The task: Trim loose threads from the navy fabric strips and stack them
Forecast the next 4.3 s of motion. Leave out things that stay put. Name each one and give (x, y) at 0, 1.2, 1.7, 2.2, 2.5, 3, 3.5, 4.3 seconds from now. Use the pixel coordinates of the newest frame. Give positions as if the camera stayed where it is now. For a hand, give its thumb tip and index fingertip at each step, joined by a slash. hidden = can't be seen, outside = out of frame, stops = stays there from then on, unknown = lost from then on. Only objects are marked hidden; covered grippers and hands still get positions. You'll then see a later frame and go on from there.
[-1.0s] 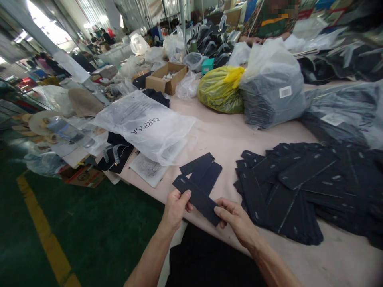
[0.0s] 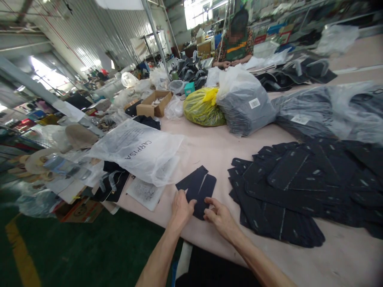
navy fabric strip: (205, 196) (207, 205) (223, 240) (222, 253) (223, 252) (233, 242) (261, 207) (261, 207)
navy fabric strip: (194, 188) (194, 188) (194, 188) (194, 188) (194, 188) (194, 188) (194, 188) (202, 194)
left hand: (192, 200)/(187, 194) (204, 208)/(203, 214) (208, 225)/(208, 215) (208, 223)/(212, 212) (204, 223)/(209, 218) (155, 212)/(158, 208) (149, 245)/(153, 235) (152, 249)/(155, 233)
right hand: (206, 210)/(205, 200) (211, 210)/(209, 212) (214, 211)/(210, 208) (218, 229)/(209, 216) (210, 227)/(206, 224) (220, 216)/(217, 209) (216, 201)/(215, 192) (204, 216)/(197, 206)

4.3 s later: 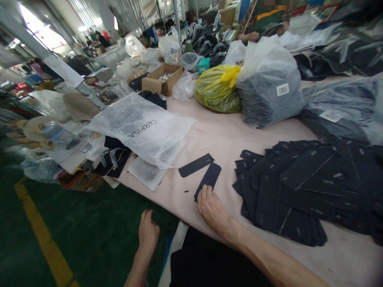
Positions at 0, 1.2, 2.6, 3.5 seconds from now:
navy fabric strip: (208, 182) (250, 175) (228, 199) (217, 200)
left hand: (150, 225)/(154, 211) (183, 216)/(182, 221) (218, 215)/(224, 214) (168, 197)/(170, 190)
right hand: (206, 202)/(199, 192) (258, 195)/(262, 196) (222, 219)/(221, 218) (226, 221)/(224, 220)

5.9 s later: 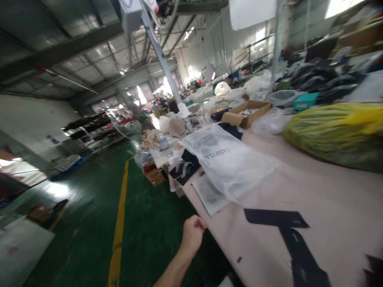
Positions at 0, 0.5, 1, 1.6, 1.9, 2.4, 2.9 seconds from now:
navy fabric strip: (300, 255) (300, 255) (300, 255) outside outside hidden hidden
navy fabric strip: (276, 218) (276, 218) (276, 218) (276, 218) (272, 212) (267, 240) outside
left hand: (199, 227)/(203, 225) (213, 236)/(214, 236) unknown

